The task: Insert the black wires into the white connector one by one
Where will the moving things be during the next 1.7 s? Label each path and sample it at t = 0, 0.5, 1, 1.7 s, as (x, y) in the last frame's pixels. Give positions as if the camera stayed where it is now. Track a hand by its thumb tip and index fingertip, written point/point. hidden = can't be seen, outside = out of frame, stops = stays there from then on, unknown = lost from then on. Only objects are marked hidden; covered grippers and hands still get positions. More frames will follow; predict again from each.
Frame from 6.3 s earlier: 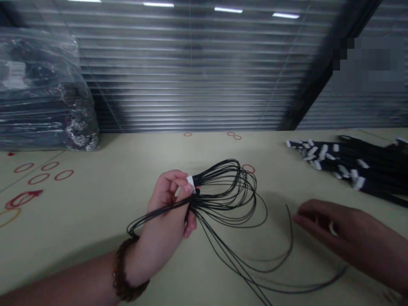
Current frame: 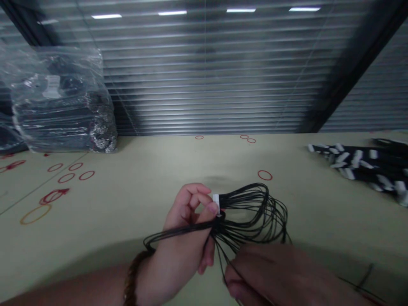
black wire bundle with white connector: (235, 224) (236, 224) (242, 234) (244, 239)
left hand: (215, 199)/(210, 198) (215, 196)/(210, 197) (222, 203)/(217, 205) (230, 214)/(221, 213)

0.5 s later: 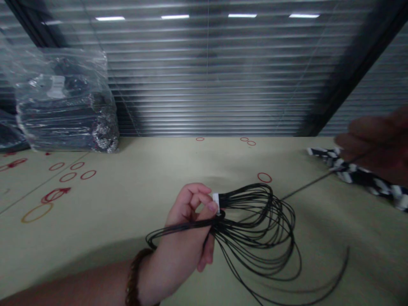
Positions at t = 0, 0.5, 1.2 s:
black wire bundle with white connector: (236, 224) (242, 233) (244, 238)
left hand: (216, 196)/(211, 197) (223, 203)/(218, 205) (230, 214)/(222, 212)

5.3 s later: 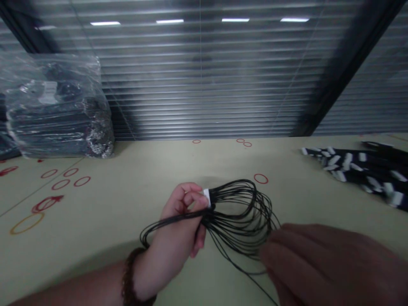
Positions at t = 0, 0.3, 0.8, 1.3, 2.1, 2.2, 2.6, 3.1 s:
black wire bundle with white connector: (226, 217) (215, 202) (224, 217) (239, 233) (242, 250) (242, 250) (238, 248) (267, 221)
left hand: (210, 195)/(202, 195) (200, 188)/(191, 185) (203, 192)/(196, 190) (216, 206)/(207, 205) (229, 227)/(220, 224) (230, 230)/(219, 225) (230, 225)/(220, 222) (260, 297)/(275, 254)
right hand: (238, 265)/(236, 253) (255, 279)/(244, 288) outside/(359, 136) (289, 241)/(296, 253) (269, 245)/(264, 271) (268, 246)/(262, 273) (259, 241)/(257, 259) (283, 167)/(276, 188)

